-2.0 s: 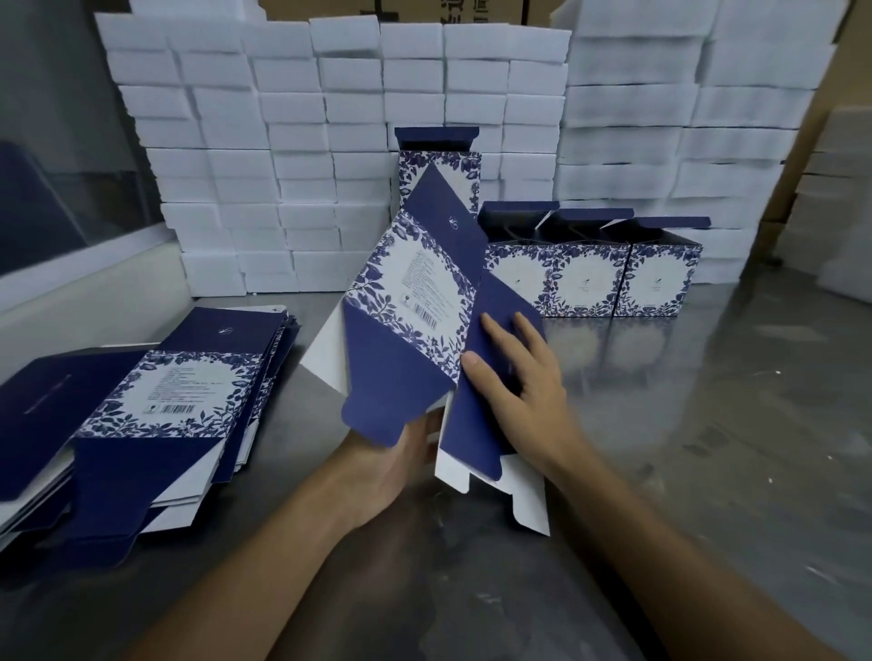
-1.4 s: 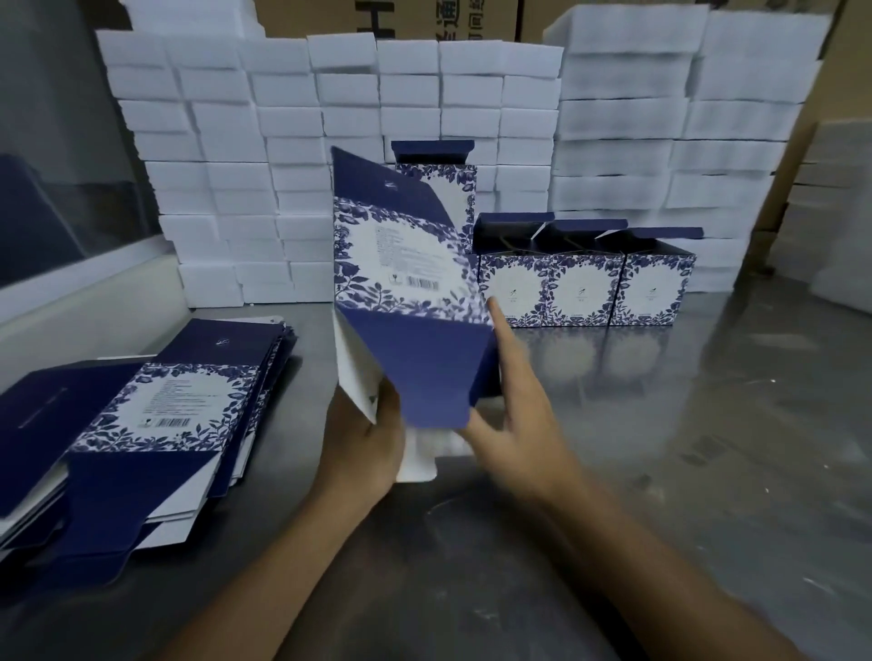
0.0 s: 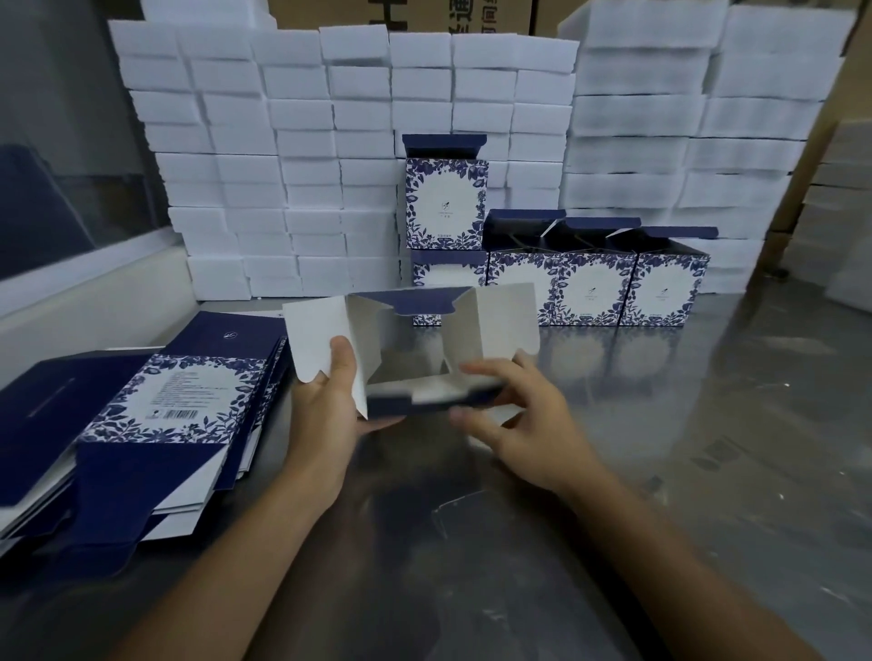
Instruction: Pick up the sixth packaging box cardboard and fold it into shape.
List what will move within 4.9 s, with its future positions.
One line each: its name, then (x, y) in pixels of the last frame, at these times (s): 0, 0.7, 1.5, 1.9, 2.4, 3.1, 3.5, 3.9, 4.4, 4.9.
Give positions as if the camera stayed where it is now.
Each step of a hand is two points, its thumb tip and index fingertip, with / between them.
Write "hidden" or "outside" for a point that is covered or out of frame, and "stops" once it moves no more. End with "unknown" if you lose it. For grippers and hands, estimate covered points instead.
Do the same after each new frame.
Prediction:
navy floral cardboard packaging box: (416, 352) (447, 339) (448, 331) (454, 332) (457, 342) (463, 360) (433, 354) (428, 366) (434, 369) (429, 358)
left hand: (340, 335)/(358, 338) (388, 362)/(398, 393) (416, 377)/(425, 381) (422, 382)/(428, 393) (414, 382)/(420, 389) (406, 380)/(402, 371) (393, 340)/(388, 322) (394, 339)/(394, 348) (403, 339)/(402, 353) (362, 321)/(375, 363)
right hand: (456, 408)/(458, 368) (482, 368)/(502, 336) (460, 380)/(468, 439) (494, 364)/(503, 428) (526, 356)/(522, 420) (525, 355)/(531, 298) (475, 360)/(481, 300) (476, 361)/(486, 339) (497, 353)/(496, 366) (494, 350)/(497, 308)

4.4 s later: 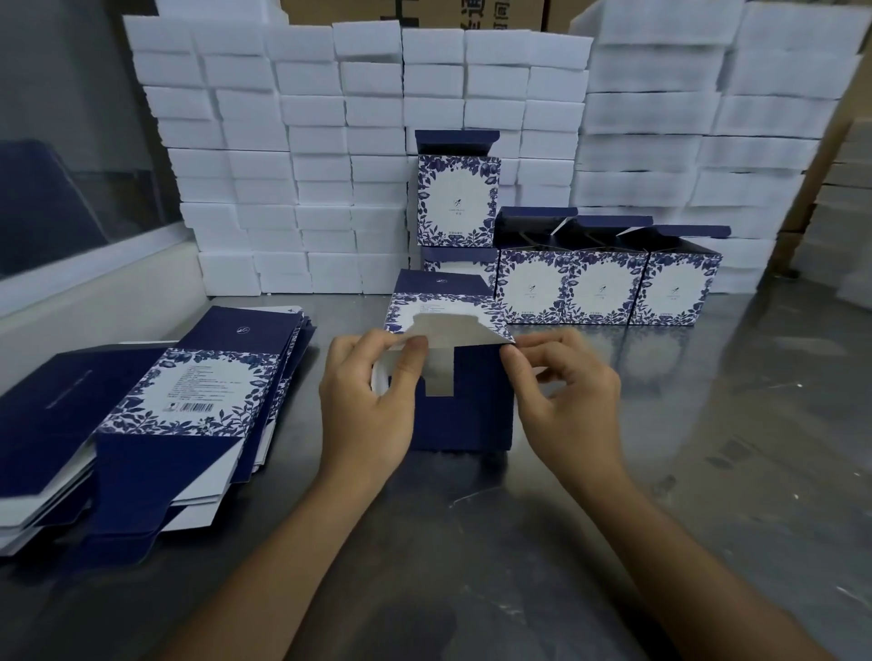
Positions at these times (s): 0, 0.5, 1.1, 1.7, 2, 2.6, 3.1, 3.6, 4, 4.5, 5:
navy floral cardboard packaging box: (450, 365) (444, 354) (428, 348) (473, 363) (476, 369) (477, 381) (480, 381) (498, 370) (507, 359) (508, 350) (477, 360)
left hand: (419, 335)/(419, 349) (379, 316)/(390, 358) (350, 317)/(364, 342) (444, 347)/(445, 353) (439, 352)/(453, 340) (424, 352)/(402, 386) (424, 350)/(398, 395) (455, 372)/(409, 411) (452, 380)/(411, 411) (444, 375)/(417, 412) (437, 369)/(403, 391)
right hand: (512, 350)/(511, 362) (510, 346)/(512, 305) (505, 355)/(505, 315) (495, 354)/(514, 300) (505, 342)/(504, 343) (513, 322)/(503, 313) (518, 325)/(505, 314) (547, 313)/(545, 338) (584, 305)/(568, 340) (597, 315)/(572, 333) (559, 321)/(522, 316)

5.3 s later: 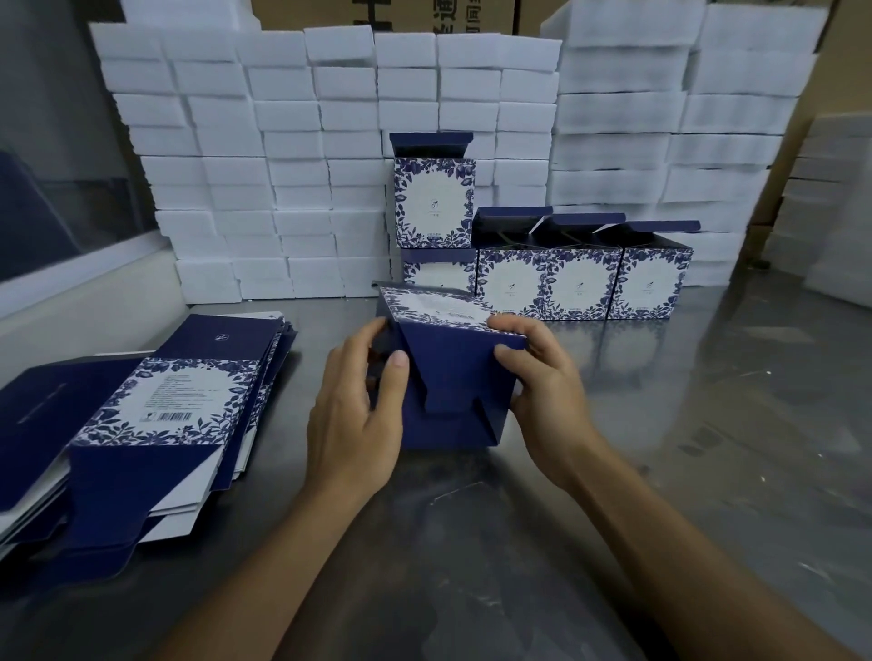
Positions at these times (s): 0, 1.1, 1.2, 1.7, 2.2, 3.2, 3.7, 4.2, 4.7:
navy floral cardboard packaging box: (447, 365) (441, 367) (441, 367) (441, 363) (428, 367) (429, 360) (435, 343) (434, 338) (431, 345)
left hand: (399, 353)/(390, 318) (404, 353)/(411, 345) (403, 353)/(410, 344) (420, 389)/(375, 330) (418, 403)/(357, 325) (417, 389)/(377, 320) (363, 366)/(380, 363) (409, 376)/(371, 380) (394, 379)/(367, 383)
right hand: (492, 350)/(486, 329) (468, 354)/(463, 347) (468, 353)/(462, 345) (474, 364)/(486, 328) (448, 396)/(479, 339) (482, 346)/(476, 326) (482, 384)/(489, 367) (449, 384)/(474, 372) (443, 383)/(478, 364)

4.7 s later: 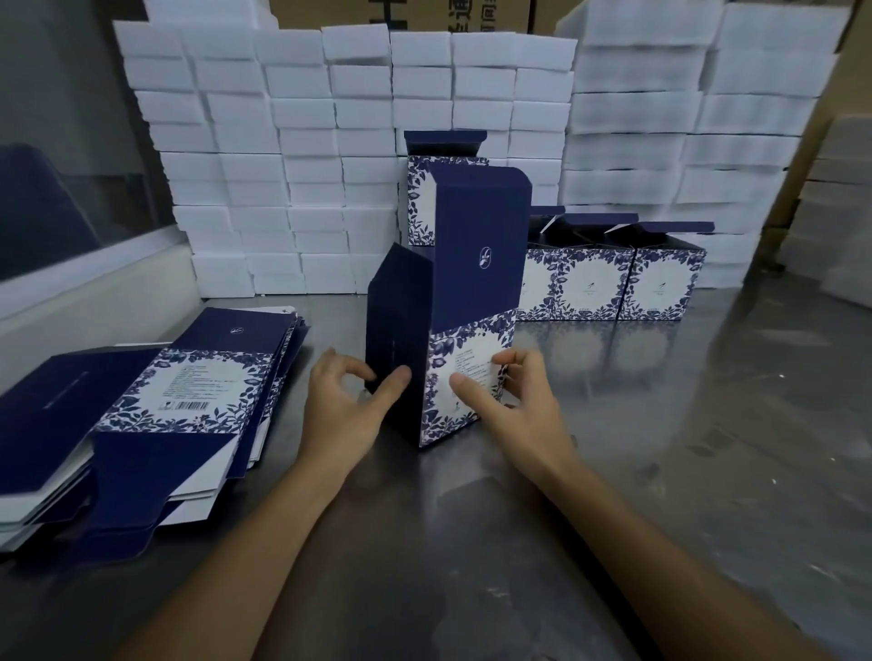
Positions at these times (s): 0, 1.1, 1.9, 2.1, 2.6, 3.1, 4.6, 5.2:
navy floral cardboard packaging box: (443, 341) (430, 318) (441, 339) (447, 352) (458, 352) (449, 342) (435, 360) (449, 362)
left hand: (405, 374)/(379, 377) (450, 408)/(354, 303) (439, 416)/(377, 307) (447, 419)/(385, 309) (460, 429)/(396, 306) (470, 419)/(396, 306) (368, 331)/(381, 330) (411, 352)/(426, 357)
right hand: (455, 378)/(489, 361) (481, 346)/(483, 371) (470, 366)/(484, 424) (486, 368)/(508, 414) (532, 359)/(544, 393) (512, 336)/(494, 368) (512, 328)/(490, 337) (518, 313)/(505, 325)

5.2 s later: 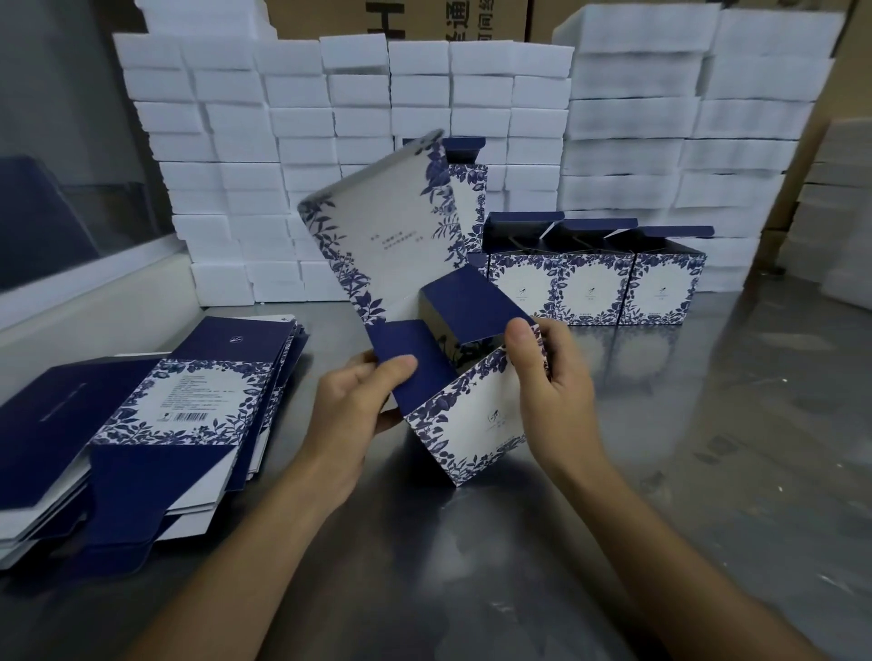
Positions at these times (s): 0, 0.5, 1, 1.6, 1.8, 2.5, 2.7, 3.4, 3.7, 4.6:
navy floral cardboard packaging box: (450, 371) (451, 376) (445, 382) (430, 363) (429, 361) (440, 386) (428, 386) (435, 384) (438, 381) (451, 379)
left hand: (411, 361)/(427, 366) (378, 349)/(385, 381) (354, 349)/(346, 389) (347, 336)/(346, 347) (366, 324)/(367, 336) (408, 345)/(370, 314) (425, 354)/(375, 314) (372, 330)/(375, 352) (380, 332)/(388, 309) (417, 353)/(429, 343)
right hand: (519, 322)/(506, 333) (522, 321)/(511, 349) (525, 327)/(512, 364) (501, 358)/(510, 337) (497, 360)/(492, 355) (504, 345)/(480, 335) (497, 347)/(499, 341) (508, 336)/(462, 351) (510, 340)/(504, 304) (448, 349)/(440, 350)

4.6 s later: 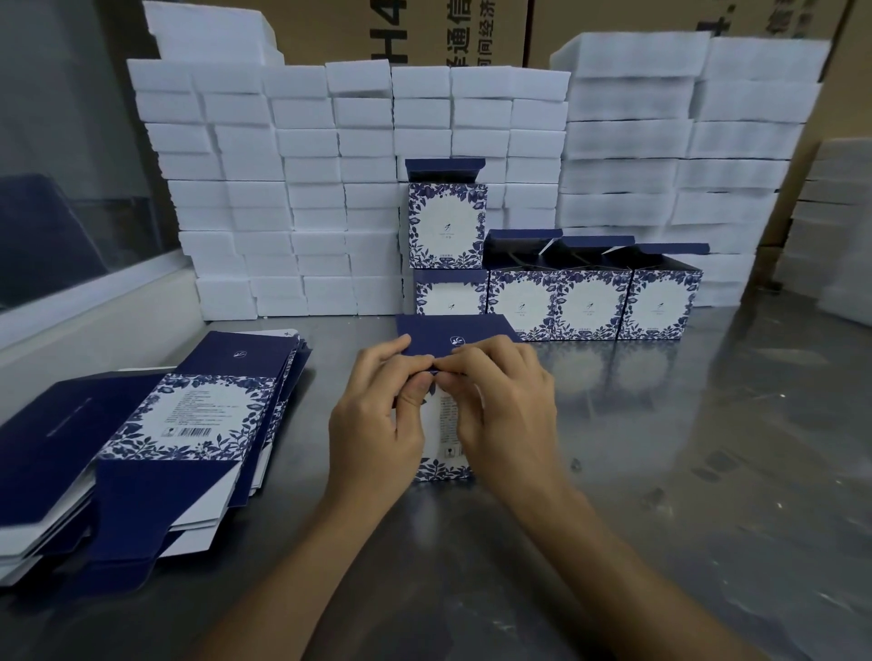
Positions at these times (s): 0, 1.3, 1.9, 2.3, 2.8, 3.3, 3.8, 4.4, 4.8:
navy floral cardboard packaging box: (452, 395) (459, 395) (451, 406) (450, 396) (451, 397) (469, 399) (473, 400) (468, 396) (462, 394)
left hand: (419, 370)/(430, 360) (415, 368)/(423, 354) (447, 390)/(421, 338) (404, 376)/(421, 355) (428, 383)/(416, 334) (443, 380)/(451, 354) (421, 371)/(435, 365) (428, 366)/(426, 365) (417, 366)/(417, 364)
right hand: (449, 365)/(442, 367) (508, 356)/(509, 363) (487, 393)/(557, 312) (527, 353)/(531, 312) (480, 384)/(540, 305) (459, 378)/(454, 362) (472, 370)/(468, 361) (493, 365)/(503, 362) (506, 363)/(504, 353)

